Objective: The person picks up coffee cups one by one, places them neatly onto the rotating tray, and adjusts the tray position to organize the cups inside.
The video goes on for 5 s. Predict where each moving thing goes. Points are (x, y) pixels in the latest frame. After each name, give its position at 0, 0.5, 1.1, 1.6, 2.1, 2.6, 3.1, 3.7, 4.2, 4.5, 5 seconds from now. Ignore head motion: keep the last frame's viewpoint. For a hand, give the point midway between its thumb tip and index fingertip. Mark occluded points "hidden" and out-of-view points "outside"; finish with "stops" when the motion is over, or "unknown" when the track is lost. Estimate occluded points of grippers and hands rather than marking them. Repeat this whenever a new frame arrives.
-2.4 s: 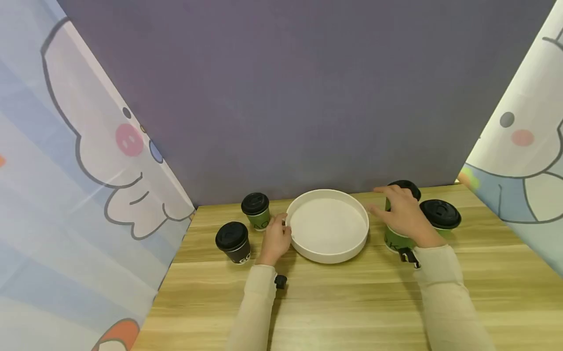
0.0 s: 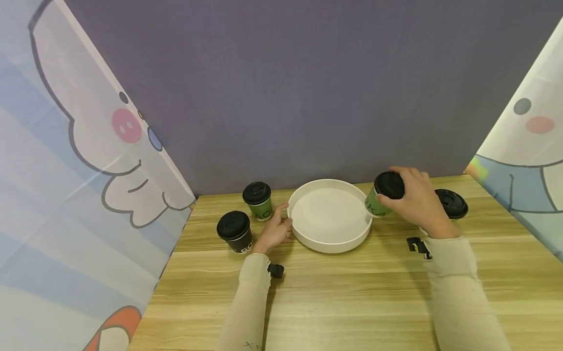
green coffee cup with black lid: (384, 194) (366, 196) (349, 212) (342, 218) (334, 220) (327, 220) stops
green coffee cup with black lid: (449, 208) (449, 208) (449, 208) (449, 208) (449, 208) (449, 208) (449, 208) (449, 208) (438, 214) stops
left hand: (290, 212) (290, 212) (290, 212) (290, 211) (290, 211) (290, 211) (290, 211) (302, 220) (312, 222) stops
right hand: (388, 183) (367, 187) (346, 202) (337, 210) (331, 212) (327, 215) (336, 204) (406, 179) (440, 186) (445, 194) (445, 195)

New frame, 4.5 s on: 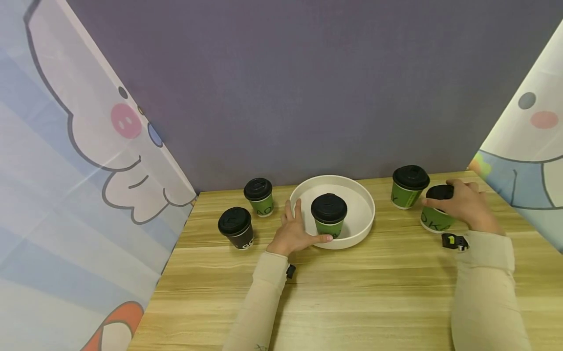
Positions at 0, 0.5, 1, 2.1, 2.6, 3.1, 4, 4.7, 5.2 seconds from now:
green coffee cup with black lid: (329, 215) (327, 215) (325, 215) (316, 213) (314, 212) (314, 212) (310, 209) (307, 206) (306, 204)
green coffee cup with black lid: (442, 209) (438, 208) (424, 200) (385, 190) (367, 195) (356, 204) (344, 215) (340, 216) (336, 216)
left hand: (314, 219) (314, 219) (312, 218) (304, 217) (303, 216) (302, 216) (296, 213) (293, 209) (291, 208)
right hand: (448, 190) (447, 191) (431, 182) (388, 177) (367, 184) (354, 195) (339, 206) stops

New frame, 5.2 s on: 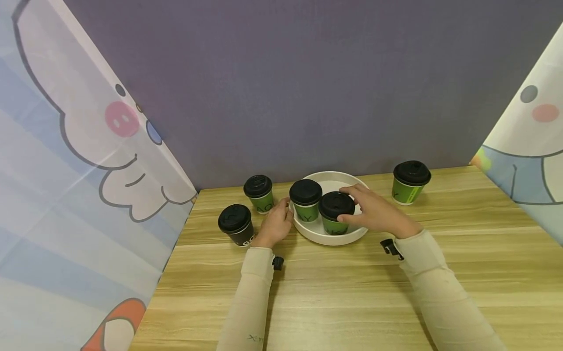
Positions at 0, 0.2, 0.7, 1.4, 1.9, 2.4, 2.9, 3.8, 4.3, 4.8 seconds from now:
green coffee cup with black lid: (306, 201) (306, 200) (306, 200) (306, 198) (304, 196) (305, 193) (304, 189) (307, 181) stops
green coffee cup with black lid: (336, 213) (336, 212) (336, 213) (335, 213) (330, 213) (327, 213) (321, 212) (313, 209) stops
green coffee cup with black lid: (410, 182) (410, 182) (410, 182) (410, 182) (408, 182) (407, 182) (407, 184) (403, 185) (404, 182) (396, 170)
left hand: (291, 205) (296, 208) (307, 214) (304, 213) (303, 211) (299, 211) (296, 210) (291, 205) stops
right hand: (341, 206) (341, 206) (341, 206) (383, 178) (409, 172) (411, 176) (413, 178) (409, 183) (414, 178) (409, 162)

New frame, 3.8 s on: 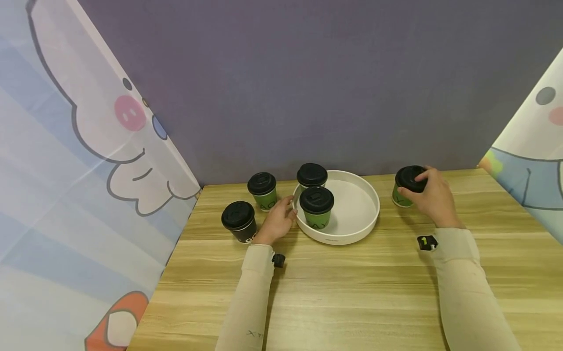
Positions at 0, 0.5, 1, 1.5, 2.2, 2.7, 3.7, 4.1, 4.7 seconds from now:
green coffee cup with black lid: (317, 208) (315, 208) (315, 208) (315, 208) (315, 208) (315, 208) (313, 206) (310, 202) (308, 199)
green coffee cup with black lid: (409, 186) (410, 183) (403, 171) (368, 189) (352, 209) (349, 211) (347, 212) (342, 212) (336, 213)
left hand: (294, 204) (294, 203) (294, 205) (297, 209) (303, 212) (306, 213) (304, 213) (302, 210) (299, 208)
right hand: (415, 184) (420, 179) (416, 163) (376, 179) (353, 202) (350, 206) (360, 188) (368, 191) (372, 195)

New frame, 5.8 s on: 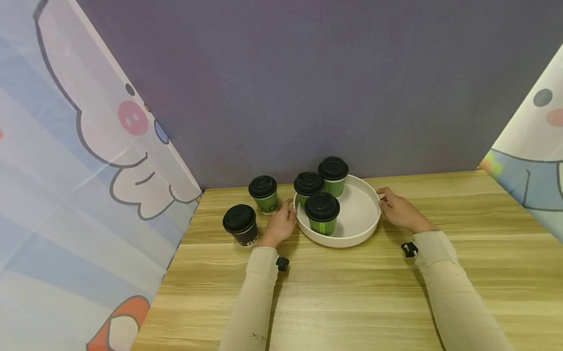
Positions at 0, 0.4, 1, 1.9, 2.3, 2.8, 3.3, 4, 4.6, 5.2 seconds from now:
green coffee cup with black lid: (333, 176) (333, 177) (335, 177) (340, 177) (345, 179) (349, 180) (351, 182) stops
green coffee cup with black lid: (308, 188) (308, 187) (308, 186) (312, 181) (316, 178) (319, 177) (321, 177) stops
green coffee cup with black lid: (322, 214) (322, 214) (320, 212) (314, 209) (310, 206) (308, 203) (310, 201) hidden hidden (304, 191)
black coffee cup with black lid: (241, 225) (241, 225) (241, 225) (245, 226) (251, 221) (266, 214) (286, 211) (304, 209) (316, 208) (326, 214)
left hand: (293, 205) (291, 201) (247, 186) (244, 215) (250, 212) (267, 206) (290, 205) (308, 202) (320, 201) (331, 211)
right hand: (381, 197) (382, 200) (384, 206) (382, 213) (381, 217) (377, 218) (376, 217) (382, 209) stops

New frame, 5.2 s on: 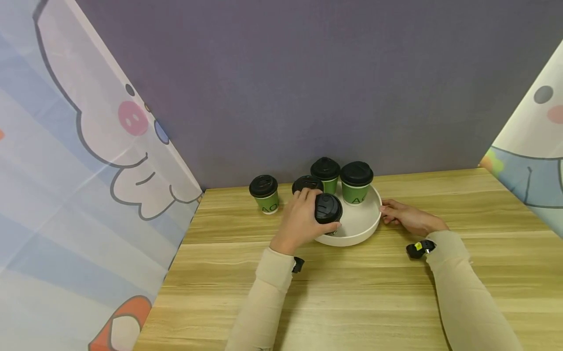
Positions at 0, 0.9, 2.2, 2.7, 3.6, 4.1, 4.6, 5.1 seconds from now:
black coffee cup with black lid: (327, 213) (331, 213) (327, 214) (327, 214) (319, 211) (316, 209) stops
left hand: (332, 210) (336, 209) (270, 187) (275, 192) stops

